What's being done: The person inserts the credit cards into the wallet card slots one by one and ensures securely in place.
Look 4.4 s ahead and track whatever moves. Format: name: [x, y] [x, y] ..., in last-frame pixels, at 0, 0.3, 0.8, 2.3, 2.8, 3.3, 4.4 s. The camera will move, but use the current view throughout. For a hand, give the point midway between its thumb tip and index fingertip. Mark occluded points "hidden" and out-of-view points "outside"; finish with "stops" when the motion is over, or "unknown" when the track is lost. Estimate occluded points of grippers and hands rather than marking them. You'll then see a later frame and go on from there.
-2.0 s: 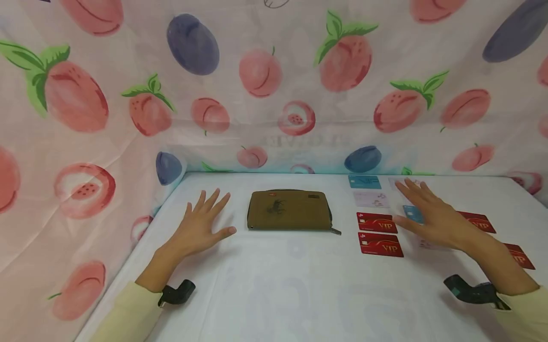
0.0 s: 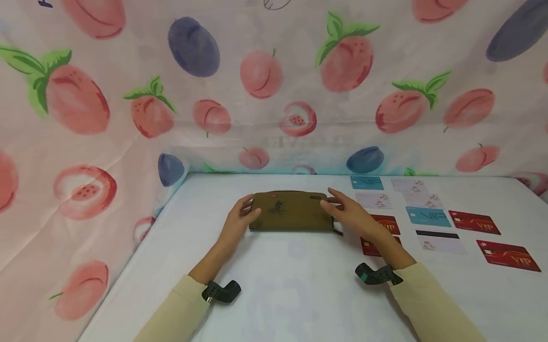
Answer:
left hand: [258, 201] [257, 203] [253, 201] [261, 199] [272, 208] [272, 205] [267, 219]
right hand: [325, 197] [326, 200] [326, 200] [334, 191] [333, 208] [330, 200] [330, 206]

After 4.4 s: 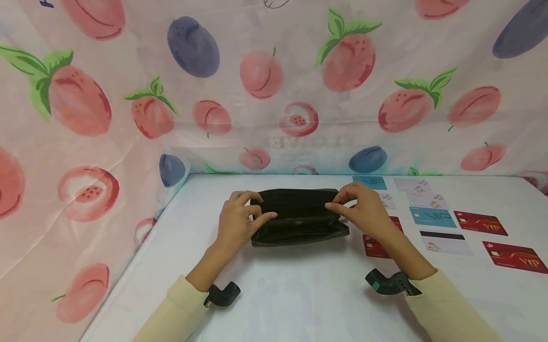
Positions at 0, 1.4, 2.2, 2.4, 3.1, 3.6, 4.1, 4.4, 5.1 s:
left hand: [269, 220] [273, 207] [276, 207] [276, 206] [272, 206] stops
right hand: [332, 206] [332, 205] [332, 206] [332, 206] [335, 204] [386, 212] [389, 212] [390, 227] [393, 245]

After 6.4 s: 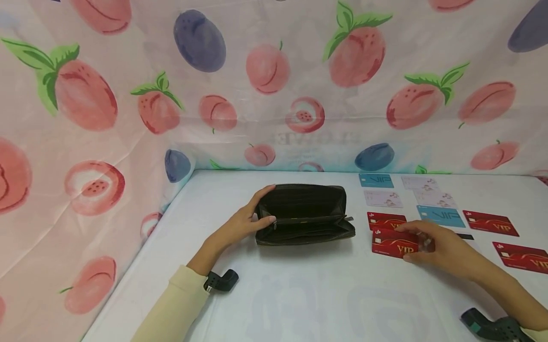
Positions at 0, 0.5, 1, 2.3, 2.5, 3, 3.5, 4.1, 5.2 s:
red VIP card: [395, 244] [394, 245] [389, 235] [341, 189] [336, 187] [322, 187] [308, 194] [301, 197] [289, 199]
right hand: [400, 243] [403, 241] [402, 231] [358, 188] [351, 186] [336, 185] [323, 191] [317, 192] [306, 192]

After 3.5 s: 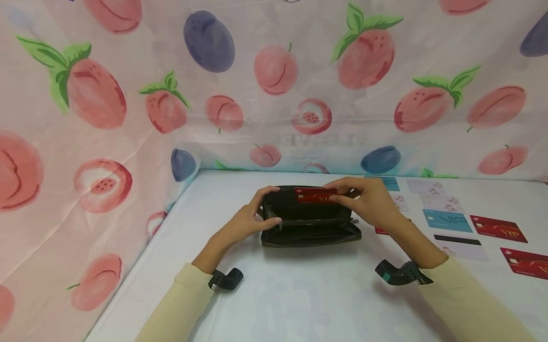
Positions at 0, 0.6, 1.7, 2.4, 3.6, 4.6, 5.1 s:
red VIP card: [316, 196] [309, 198] [296, 200] [289, 201] [285, 204] stops
right hand: [329, 193] [323, 194] [312, 193] [303, 194] [299, 199] [296, 205] [294, 206]

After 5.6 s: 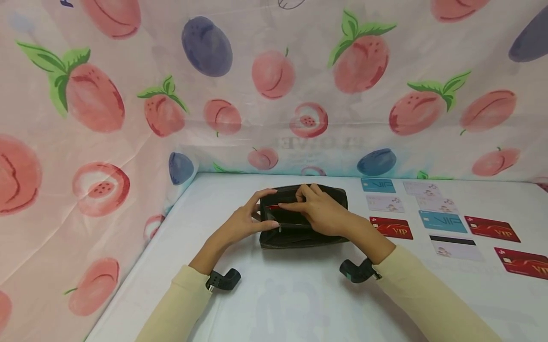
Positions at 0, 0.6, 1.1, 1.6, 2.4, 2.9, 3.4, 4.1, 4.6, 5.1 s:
red VIP card: [391, 228] [391, 228] [391, 228] [391, 228] [391, 228] [393, 227] [394, 224] [397, 225] [393, 215] [376, 197]
right hand: [291, 209] [321, 192] [378, 197] [395, 211] [398, 223] [397, 226] [398, 225] [402, 222] [402, 212] [388, 193]

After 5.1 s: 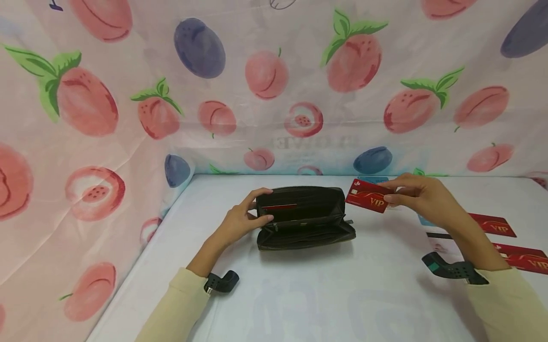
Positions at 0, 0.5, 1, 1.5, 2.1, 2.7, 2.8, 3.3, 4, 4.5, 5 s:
red VIP card: [368, 196] [339, 187] [318, 189] [317, 196] [317, 199] [317, 200] [318, 200] [317, 202] stops
right hand: [384, 191] [357, 182] [337, 186] [336, 193] [335, 196] [333, 195] [332, 195] [331, 196] [332, 198] [334, 199] [336, 199]

